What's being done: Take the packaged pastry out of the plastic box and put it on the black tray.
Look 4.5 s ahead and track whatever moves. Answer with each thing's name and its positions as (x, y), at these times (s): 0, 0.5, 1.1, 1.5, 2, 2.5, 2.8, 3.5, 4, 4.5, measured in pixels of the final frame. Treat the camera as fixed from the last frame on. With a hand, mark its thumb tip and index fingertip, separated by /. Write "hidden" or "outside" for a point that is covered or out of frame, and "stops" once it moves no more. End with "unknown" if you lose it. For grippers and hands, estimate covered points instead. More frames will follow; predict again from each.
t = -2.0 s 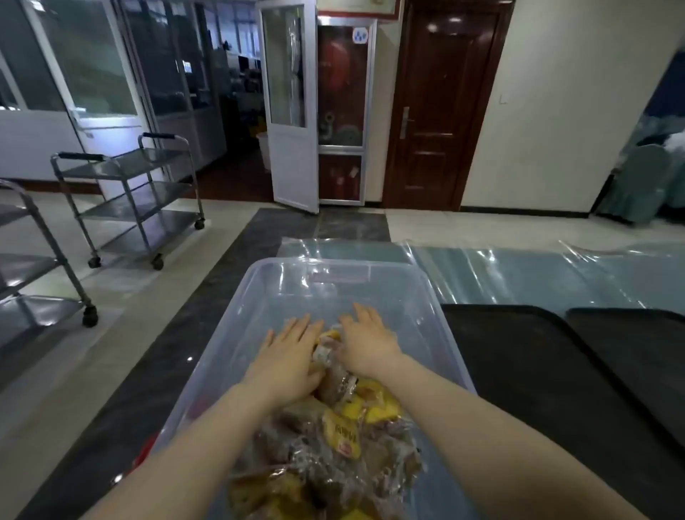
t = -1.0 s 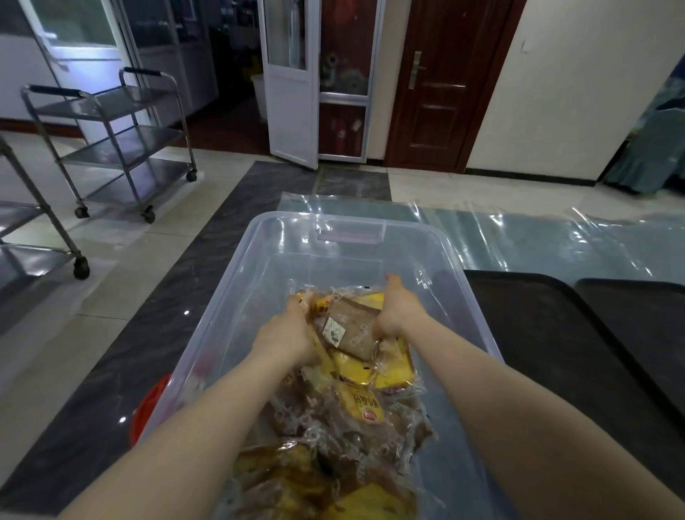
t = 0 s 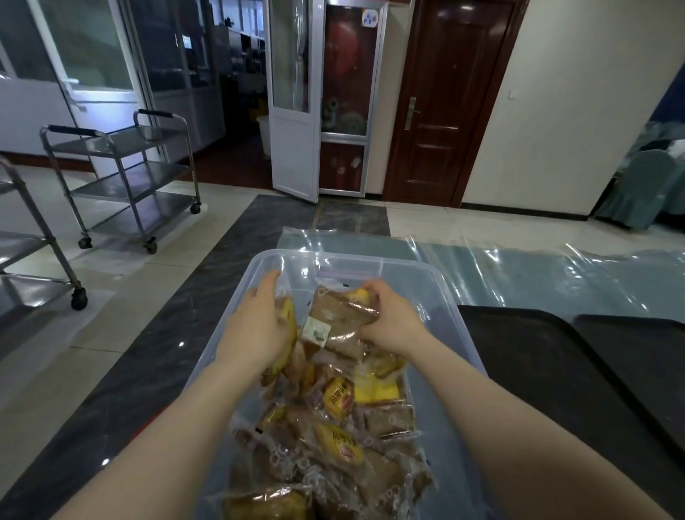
yellow cake packet: (285, 332) (366, 271) (630, 373) (603, 464) (585, 478) stops
brown cake packet: (338, 322) (432, 257) (622, 365) (605, 441) outside outside stops
pair of yellow cake packets: (375, 359) (433, 314) (648, 422) (640, 488) (639, 465) stops
left hand: (282, 307)/(278, 263) (350, 249)/(340, 192) (614, 346)/(610, 304) (612, 434)/(592, 397) outside/(678, 400) outside outside (422, 478)/(445, 450) outside/(337, 439) (279, 491)/(348, 415)
right hand: (358, 331)/(358, 290) (457, 283)/(486, 254) outside/(679, 373) (675, 467)/(660, 434) outside outside outside (534, 432)/(532, 402) (362, 428)/(356, 388) outside/(351, 423)

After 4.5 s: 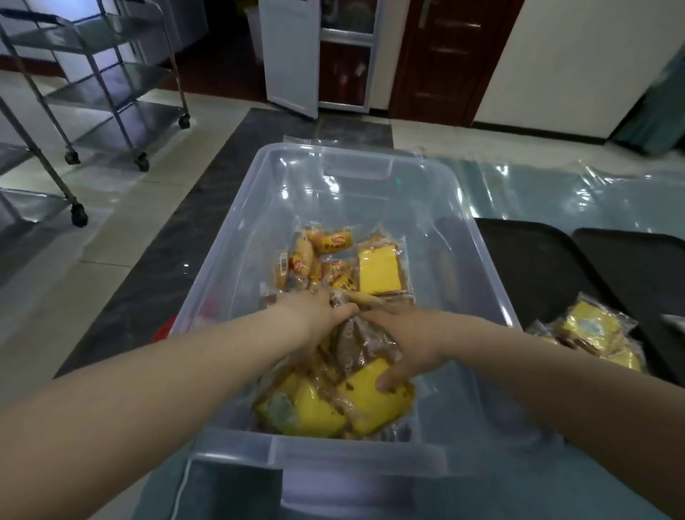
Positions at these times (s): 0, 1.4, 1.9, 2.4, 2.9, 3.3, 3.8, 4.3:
bunch of yellow cake packets: (337, 399) (357, 280) (358, 302) (350, 280) (378, 237) (601, 216) (677, 282) (601, 274)
pair of brown cake packets: hidden (353, 212) (358, 247) (333, 228) (338, 162) (573, 129) (663, 251) (575, 250)
brown cake packet: hidden (395, 177) (406, 205) (392, 200) (451, 149) outside outside outside
small bun packet with yellow label: hidden (329, 155) (325, 222) (316, 193) (323, 127) (570, 78) hidden hidden
left hand: (296, 355)/(356, 299) (333, 231)/(344, 177) (320, 256)/(341, 219) (305, 227)/(319, 203) (322, 186)/(326, 163) (541, 146)/(567, 115) (666, 232)/(677, 226) (579, 223)/(578, 226)
right hand: (373, 385)/(358, 305) (397, 230)/(408, 196) (422, 230)/(416, 200) (392, 244)/(380, 200) (448, 199)/(443, 172) outside outside outside

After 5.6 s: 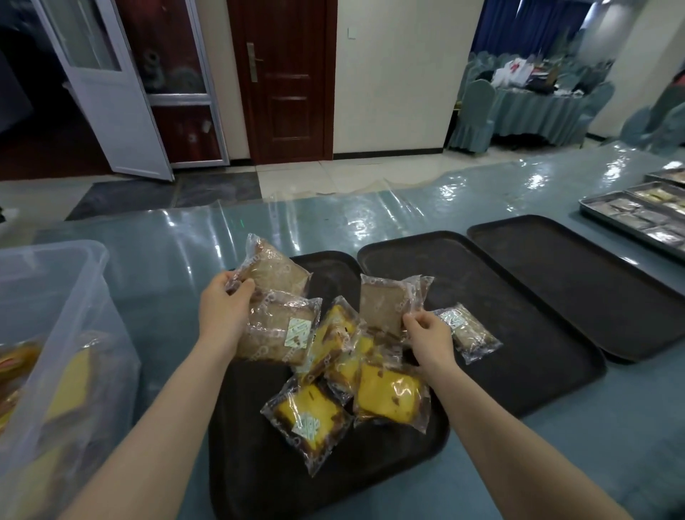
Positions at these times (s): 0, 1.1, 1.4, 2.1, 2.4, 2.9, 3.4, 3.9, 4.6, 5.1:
pair of brown cake packets: (274, 303) (444, 315) (463, 344) (439, 334) (427, 324) (422, 297) stops
brown cake packet: (391, 303) (502, 308) (520, 299) stops
small bun packet with yellow label: hidden hidden (477, 275) (466, 304) (456, 306) (482, 288) (402, 335) (476, 348) (571, 292) (571, 292)
left hand: (248, 278)/(251, 274) (464, 285)/(469, 278) (485, 301)/(509, 293) (460, 296)/(474, 286) (443, 288)/(449, 278) (451, 314)/(437, 311) (393, 349)/(391, 341) (444, 345)/(447, 336) (544, 286)/(548, 280) (462, 306)/(464, 292)
right hand: (407, 316)/(403, 328) (525, 294)/(526, 288) (527, 319)/(507, 273) (499, 300)/(503, 294) (485, 307)/(483, 291) (507, 289)/(512, 274) (430, 332)/(431, 318) (511, 353)/(510, 349) (560, 306)/(550, 300) (488, 299)/(479, 294)

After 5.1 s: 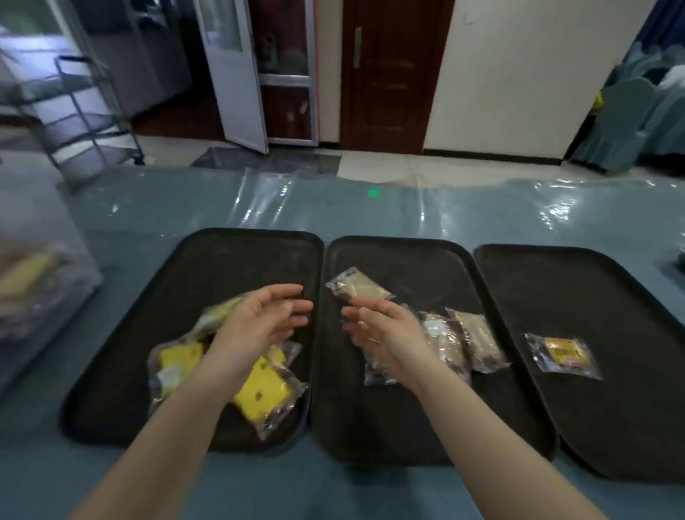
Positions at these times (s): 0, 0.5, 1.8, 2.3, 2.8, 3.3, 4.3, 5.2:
yellow cake packet: hidden hidden outside outside outside outside outside (218, 276)
yellow cake packet: hidden hidden outside outside (11, 290) outside outside (246, 283)
left hand: (291, 303)/(303, 289) outside outside outside outside outside outside (13, 235)/(24, 219)
right hand: (361, 312)/(351, 303) outside outside outside (4, 281)/(45, 266) outside outside (188, 280)/(218, 282)

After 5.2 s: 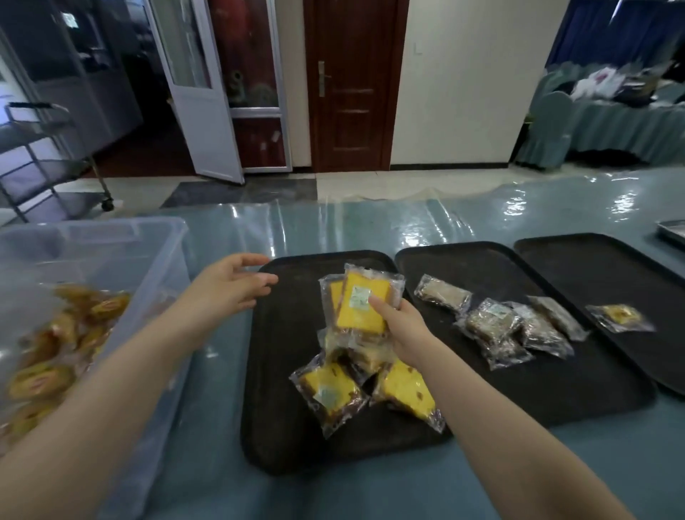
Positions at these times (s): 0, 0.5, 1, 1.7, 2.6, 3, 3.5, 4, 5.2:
yellow cake packet: (336, 298) (324, 316) stops
yellow cake packet: (364, 300) (292, 312) stops
bunch of brown cake packets: (128, 378) (128, 378) (128, 378) (128, 378) (136, 351) (114, 350) (132, 318) (143, 316) (215, 214)
brown cake packet: (67, 458) (67, 458) (67, 458) (67, 458) (67, 458) (67, 458) (67, 458) (90, 430) (125, 249)
left hand: (271, 276)/(274, 261) (149, 304)/(161, 291) outside outside outside/(0, 338) outside/(6, 339) (58, 439)/(101, 393) (59, 438)/(101, 389) (130, 267)/(104, 233)
right hand: (366, 299)/(373, 299) (306, 319)/(299, 322) (87, 251)/(83, 251) (116, 434)/(102, 368) (137, 403)/(121, 376) (114, 343)/(105, 331) (129, 310)/(110, 291) (134, 310)/(118, 291) (173, 242)/(201, 192)

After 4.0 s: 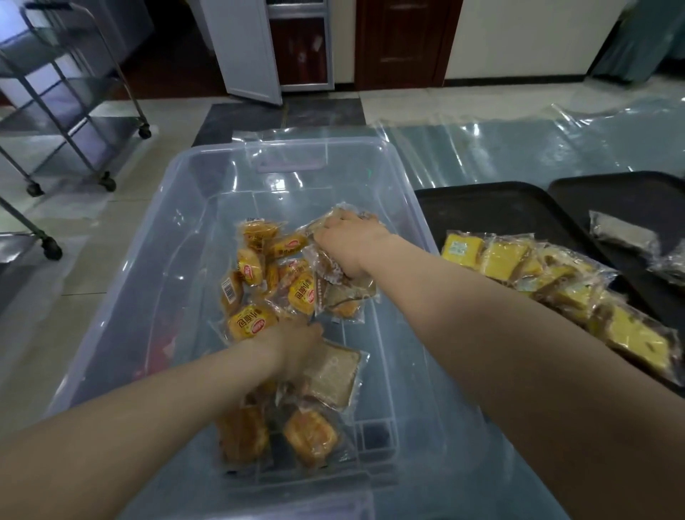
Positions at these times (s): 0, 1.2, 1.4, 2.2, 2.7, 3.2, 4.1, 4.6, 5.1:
bunch of brown cake packets: (342, 257) (496, 133) (631, 146) outside (682, 251) outside stops
brown cake packet: (332, 375) (459, 179) (618, 192) outside (650, 294) (676, 283) (676, 283) hidden hidden
left hand: (308, 382)/(319, 334) (483, 203)/(462, 156) (659, 214)/(654, 163) outside outside/(682, 250) outside (502, 235)/(524, 186) (282, 240)/(283, 210) (289, 299)/(258, 239)
right hand: (358, 252)/(324, 230) (532, 169)/(588, 93) outside outside outside outside (530, 206)/(516, 169) (308, 233)/(312, 187) (313, 288)/(322, 242)

